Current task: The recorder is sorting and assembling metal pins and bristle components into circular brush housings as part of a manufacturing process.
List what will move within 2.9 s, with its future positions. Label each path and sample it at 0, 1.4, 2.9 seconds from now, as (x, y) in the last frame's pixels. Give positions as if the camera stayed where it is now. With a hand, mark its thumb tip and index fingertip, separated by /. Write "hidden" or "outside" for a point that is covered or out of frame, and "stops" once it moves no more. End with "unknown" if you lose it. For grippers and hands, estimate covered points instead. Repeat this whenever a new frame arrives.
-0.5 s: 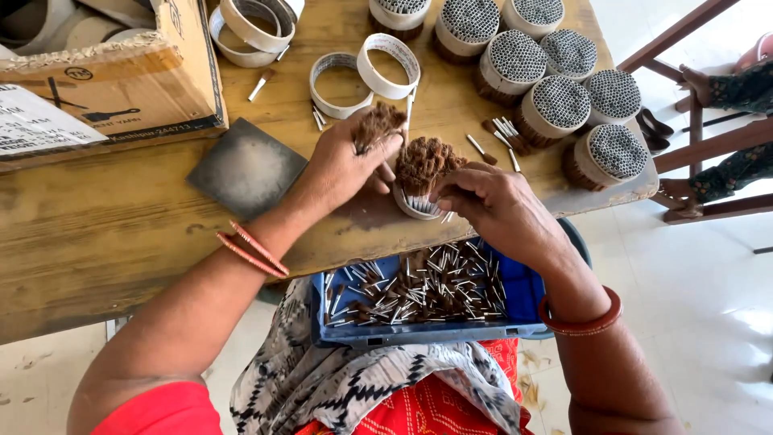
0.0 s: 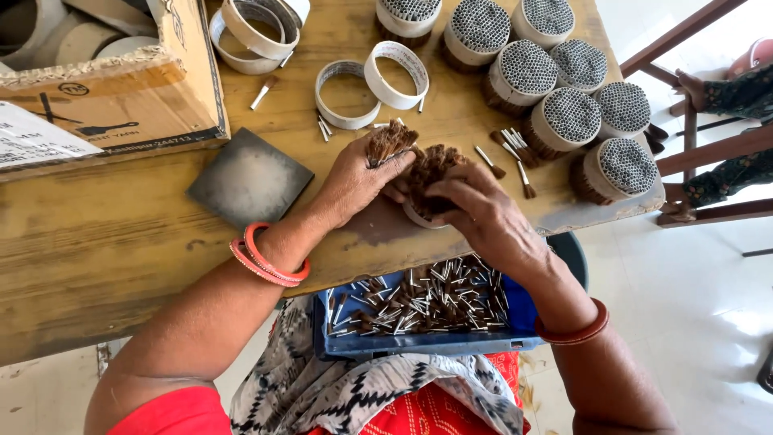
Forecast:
small bunch of brown bristle tufts: (390, 141) (390, 145) (372, 138)
left hand: (410, 155)/(412, 146) (416, 176)/(422, 133) (397, 140)/(397, 143)
right hand: (438, 218)/(433, 195) (393, 192)/(401, 111) (433, 193)/(434, 155)

